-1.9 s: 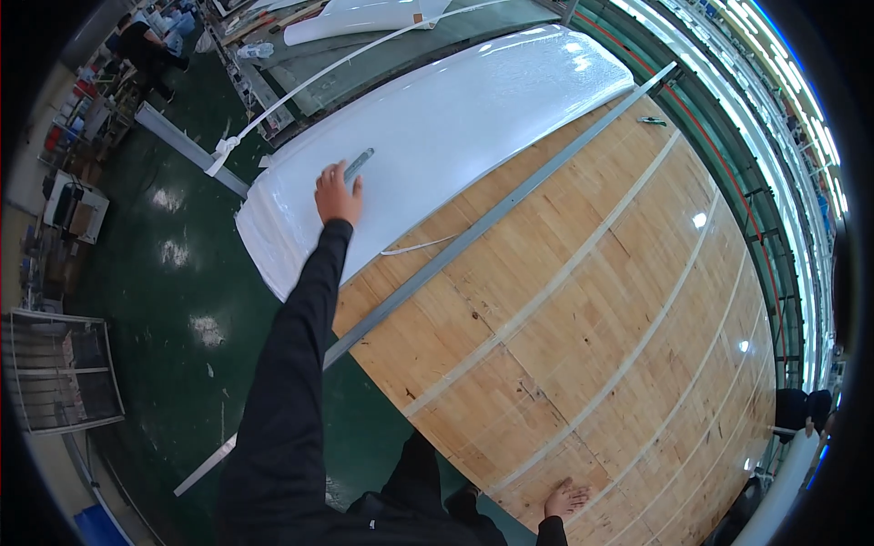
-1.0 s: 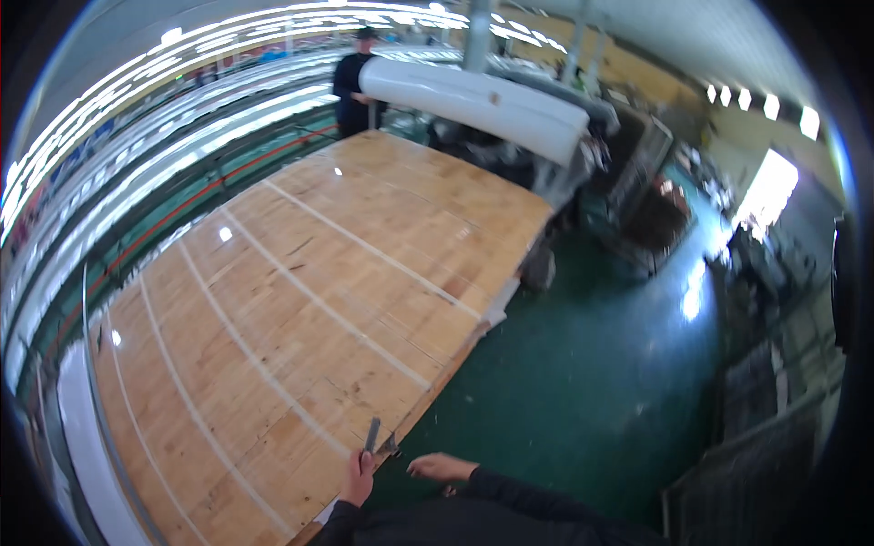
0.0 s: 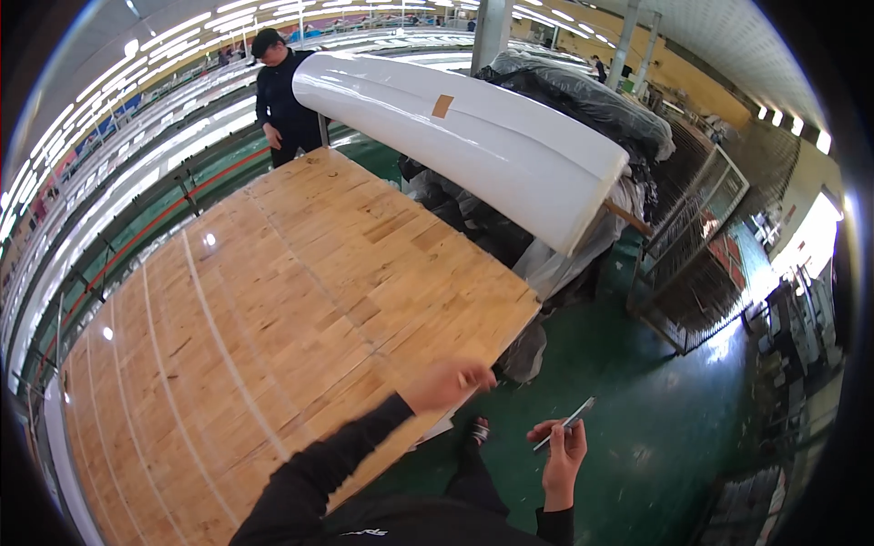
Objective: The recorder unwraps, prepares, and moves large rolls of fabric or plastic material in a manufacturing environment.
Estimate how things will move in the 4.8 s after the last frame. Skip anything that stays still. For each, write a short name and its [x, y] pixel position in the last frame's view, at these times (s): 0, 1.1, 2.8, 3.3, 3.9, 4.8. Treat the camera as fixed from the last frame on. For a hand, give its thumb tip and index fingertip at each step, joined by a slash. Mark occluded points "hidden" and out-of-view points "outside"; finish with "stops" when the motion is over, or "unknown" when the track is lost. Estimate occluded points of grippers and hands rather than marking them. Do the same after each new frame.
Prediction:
grey utility knife: [565, 423] [459, 123] [448, 106] [448, 107] [461, 98] [451, 104]
left hand: [488, 379]/[488, 379] [438, 93]/[426, 95] [429, 91]/[423, 100] [431, 95]/[425, 102] [434, 97]/[431, 104] [430, 93]/[419, 100]
right hand: [556, 424]/[552, 425] [459, 130]/[460, 128] [461, 108]/[442, 100] [462, 109]/[443, 101] [472, 102]/[459, 91] [466, 104]/[446, 96]

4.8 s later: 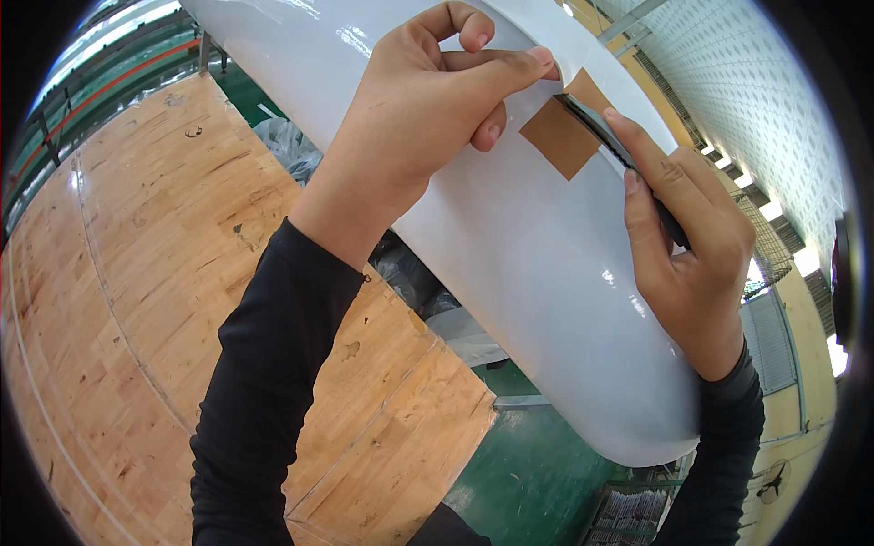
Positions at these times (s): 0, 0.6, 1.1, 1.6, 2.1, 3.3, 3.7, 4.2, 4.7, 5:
grey utility knife: [623, 157] [620, 148] [665, 161] [677, 154] [636, 146] [643, 145] [656, 153] [659, 156] [686, 165] [727, 146]
left hand: [539, 43]/[470, 44] [540, 60]/[458, 63] [541, 62]/[464, 64] [583, 40]/[532, 23] [566, 32]/[506, 16] [559, 29]/[499, 22] [560, 25]/[499, 22] [557, 19]/[495, 19] [566, 21]/[508, 29] [557, 150]/[585, 127]
right hand: [653, 184]/[618, 114] [653, 189]/[621, 115] [701, 197]/[674, 120] [705, 190]/[686, 120] [677, 173]/[635, 108] [671, 157]/[631, 100] [684, 167]/[646, 110] [685, 172]/[647, 115] [723, 188]/[682, 122] [766, 176]/[726, 112]

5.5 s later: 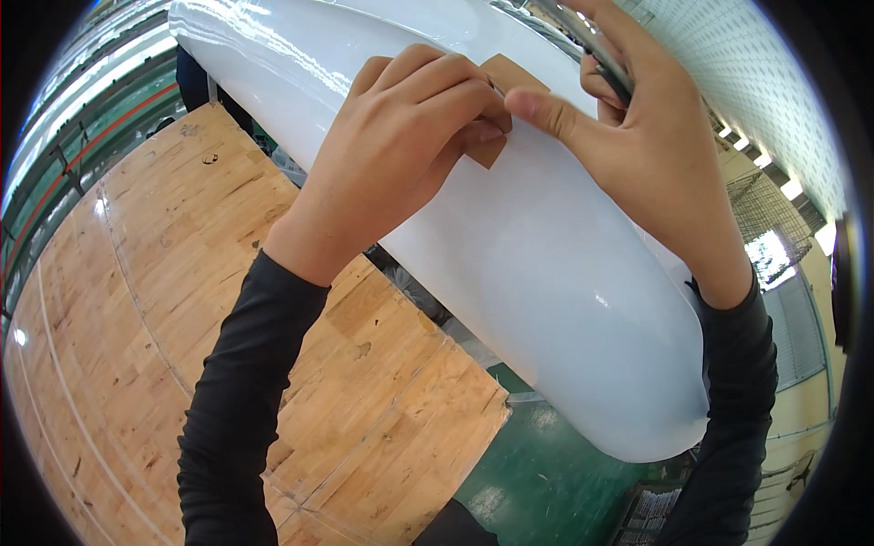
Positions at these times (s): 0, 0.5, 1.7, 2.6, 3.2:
grey utility knife: [601, 55] [529, 62] [675, 218] [692, 212] [690, 211]
large roll of glossy white sheeting: [498, 212] [499, 210] [505, 204] [541, 259] [529, 249]
left hand: [464, 128]/[491, 115] [454, 135]/[475, 125] [462, 118]/[447, 161] [415, 114]/[416, 156] [547, 213]/[498, 140]
right hand: outside [555, 110]/[541, 57] [689, 231]/[680, 202] [695, 229]/[682, 209] [696, 227]/[682, 211]

